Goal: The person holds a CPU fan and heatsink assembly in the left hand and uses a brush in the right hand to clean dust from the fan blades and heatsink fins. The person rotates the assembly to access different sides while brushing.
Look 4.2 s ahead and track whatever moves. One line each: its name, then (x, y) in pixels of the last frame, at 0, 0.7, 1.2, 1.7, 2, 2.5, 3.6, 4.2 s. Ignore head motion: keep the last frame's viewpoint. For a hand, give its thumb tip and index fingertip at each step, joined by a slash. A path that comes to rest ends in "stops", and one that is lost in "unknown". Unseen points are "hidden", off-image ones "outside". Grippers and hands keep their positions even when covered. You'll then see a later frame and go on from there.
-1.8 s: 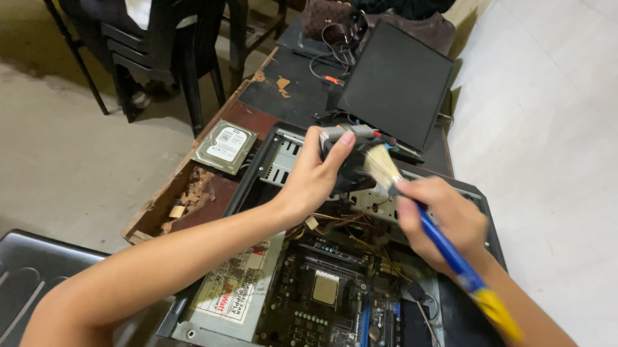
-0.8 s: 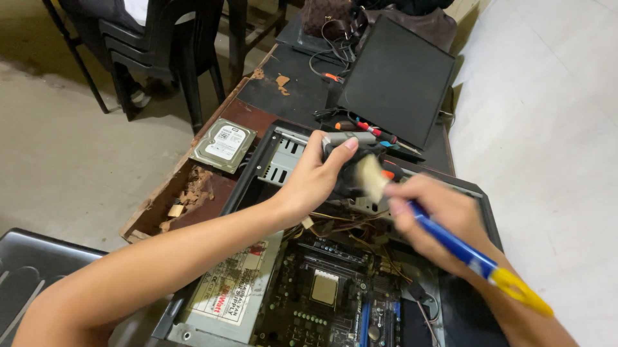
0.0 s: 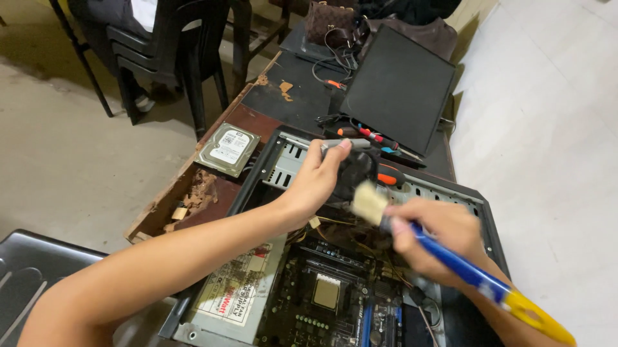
CPU fan and heatsink assembly: (351, 169) (350, 170) (352, 174) (358, 179) (356, 180) (359, 183) (360, 181) (357, 174)
blue and yellow paintbrush: (449, 258) (433, 243) (453, 249) (426, 248) (429, 249) (461, 253) (478, 263) (483, 218)
left hand: (350, 140)/(345, 155) (356, 146)/(349, 156) (356, 148)/(348, 159) (355, 156)/(349, 162) (352, 151)/(346, 166) (358, 157)/(352, 171) (354, 154)/(353, 164) (355, 142)/(353, 155)
right hand: (395, 219)/(387, 217) (390, 207)/(383, 201) (398, 210)/(390, 213) (379, 225)/(385, 230) (381, 221)/(377, 226) (411, 211)/(402, 199) (413, 228)/(405, 230) (422, 192)/(411, 201)

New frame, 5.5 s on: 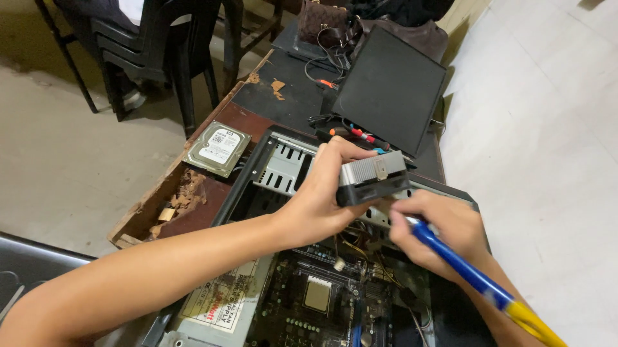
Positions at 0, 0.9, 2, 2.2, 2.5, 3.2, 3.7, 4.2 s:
CPU fan and heatsink assembly: (373, 178) (365, 163) (359, 155) (375, 180) (369, 168) stops
blue and yellow paintbrush: (460, 265) (480, 254) (452, 260) (463, 271) (476, 276) (453, 250) (468, 246) (458, 257)
left hand: (365, 195)/(367, 159) (366, 191)/(350, 150) (367, 181)/(344, 147) (377, 199)/(372, 161) (374, 193)/(354, 156) (373, 192)/(359, 161) (361, 191)/(356, 160) (359, 193)/(358, 161)
right hand: (394, 213)/(395, 213) (420, 214)/(417, 200) (382, 233)/(383, 230) (398, 223)/(401, 221) (408, 234)/(405, 228) (385, 211)/(386, 201) (396, 214)/(394, 211) (391, 219)/(398, 212)

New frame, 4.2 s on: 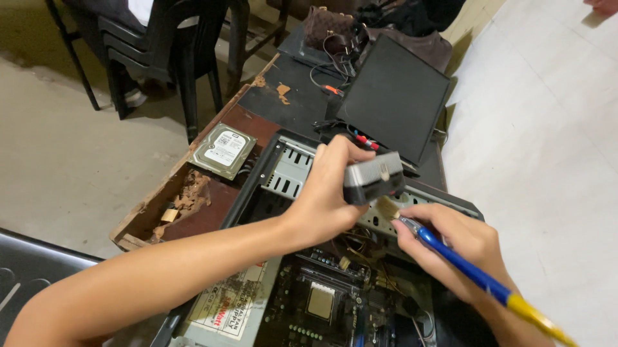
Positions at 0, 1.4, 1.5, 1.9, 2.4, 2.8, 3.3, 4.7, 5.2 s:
blue and yellow paintbrush: (462, 264) (469, 268) (460, 265) (454, 262) (441, 270) (446, 271) (467, 265) (447, 254) (479, 267)
right hand: (396, 225)/(403, 219) (402, 211)/(408, 203) (399, 215)/(403, 207) (398, 216)/(403, 204) (395, 220)/(398, 221) (397, 221)/(400, 224) (402, 213)/(410, 202) (398, 230)/(405, 233) (411, 214)/(415, 211)

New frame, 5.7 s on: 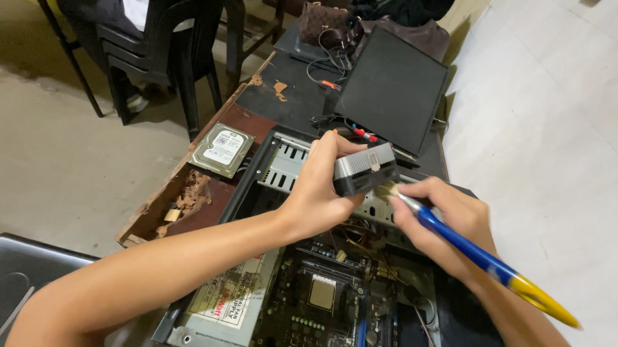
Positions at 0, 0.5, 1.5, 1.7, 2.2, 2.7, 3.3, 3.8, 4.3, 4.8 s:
CPU fan and heatsink assembly: (366, 170) (365, 170) (363, 160) (365, 162) (355, 156) (362, 166) (368, 177) (363, 166) (367, 175) (371, 182)
blue and yellow paintbrush: (465, 247) (458, 241) (469, 259) (475, 265) (470, 251) (441, 235) (459, 248) (460, 262) (438, 243) (489, 263)
left hand: (359, 182)/(362, 151) (370, 180)/(364, 149) (365, 183)/(351, 147) (359, 183)/(355, 150) (355, 173)/(346, 140) (359, 181)/(358, 148) (358, 193)/(364, 158) (361, 183)/(356, 149) (366, 197)/(357, 164) (373, 208)/(361, 174)
right hand: (395, 200)/(400, 196) (395, 200)/(401, 201) (402, 206)/(403, 202) (413, 210)/(414, 201) (403, 203)/(402, 194) (390, 200)/(399, 195) (393, 203)/(395, 204) (393, 205)/(397, 201) (392, 222)/(399, 227) (408, 218)/(411, 226)

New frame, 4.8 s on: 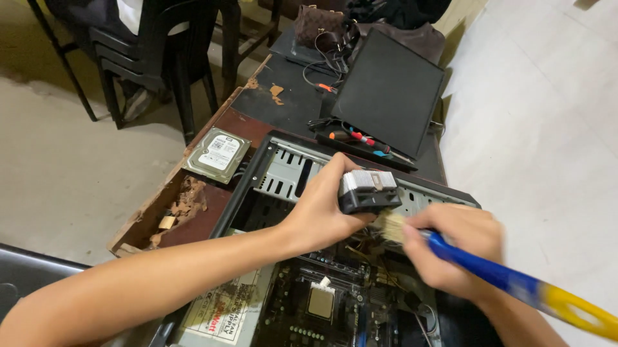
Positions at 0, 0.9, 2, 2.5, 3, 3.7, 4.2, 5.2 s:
CPU fan and heatsink assembly: (369, 191) (368, 186) (363, 198) (363, 201) (362, 199) (357, 213) (351, 201) (358, 193)
blue and yellow paintbrush: (488, 272) (483, 259) (493, 239) (479, 248) (472, 270) (498, 262) (486, 285) (457, 214)
left hand: (372, 217)/(358, 182) (377, 212)/(359, 174) (357, 211)/(378, 178) (353, 218)/(380, 187) (366, 220)/(379, 182) (358, 178)/(359, 196) (336, 151)/(359, 172) (335, 154)/(355, 166)
right hand: (406, 227)/(410, 235) (402, 216)/(403, 221) (415, 206)/(412, 203) (407, 218)/(388, 213) (407, 237)/(411, 212) (450, 216)/(447, 204) (397, 258)/(386, 259) (406, 183)/(400, 164)

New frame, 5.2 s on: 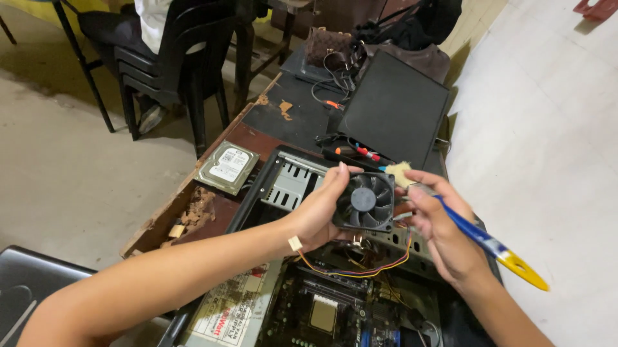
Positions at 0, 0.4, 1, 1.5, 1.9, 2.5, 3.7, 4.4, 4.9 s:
CPU fan and heatsink assembly: (364, 201) (364, 200) (377, 231) (368, 211) (353, 184) (350, 185) (361, 198) (360, 193) (373, 208)
blue and yellow paintbrush: (462, 224) (452, 224) (467, 217) (478, 218) (390, 275) (463, 250) (421, 290) (451, 274) (485, 268)
left hand: (343, 163)/(362, 176) (343, 163)/(357, 169) (374, 189)/(375, 204) (368, 187)/(360, 211) (338, 166)/(347, 180) (337, 166)/(356, 176) (348, 177)/(365, 192) (348, 174)/(369, 187) (366, 182)/(361, 191)
right hand: (411, 192)/(405, 175) (387, 201)/(391, 182) (399, 215)/(392, 201) (428, 179)/(423, 169) (366, 245)/(361, 232) (426, 218)/(427, 203) (384, 263)/(377, 264) (409, 245)/(401, 240) (438, 232)/(430, 215)

